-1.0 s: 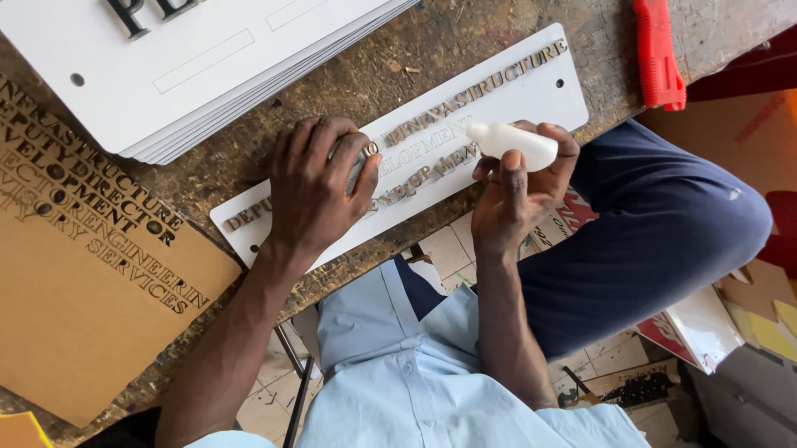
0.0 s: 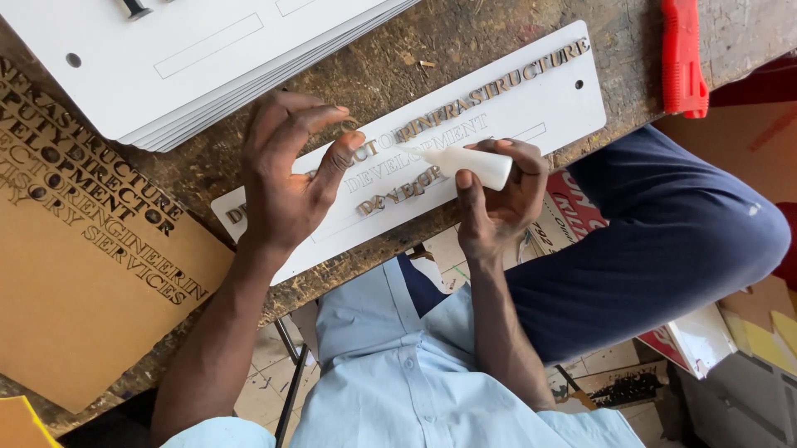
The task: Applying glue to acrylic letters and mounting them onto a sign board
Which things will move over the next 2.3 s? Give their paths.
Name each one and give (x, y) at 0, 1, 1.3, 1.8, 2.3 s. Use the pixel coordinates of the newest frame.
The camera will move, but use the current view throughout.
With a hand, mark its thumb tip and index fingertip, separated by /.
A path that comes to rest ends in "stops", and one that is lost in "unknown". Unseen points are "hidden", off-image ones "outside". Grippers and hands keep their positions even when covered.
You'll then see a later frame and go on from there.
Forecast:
small acrylic letter O: (350, 124) (352, 126) (352, 127) (353, 128) (376, 144)
left hand: (355, 136)/(345, 114) (355, 138)/(348, 118) (355, 138)/(349, 119) (358, 138)/(352, 120) (380, 153)/(371, 132)
right hand: (460, 172)/(503, 146) (452, 171)/(482, 151) (450, 171)/(482, 149) (459, 168)/(493, 147) (463, 170)/(495, 149)

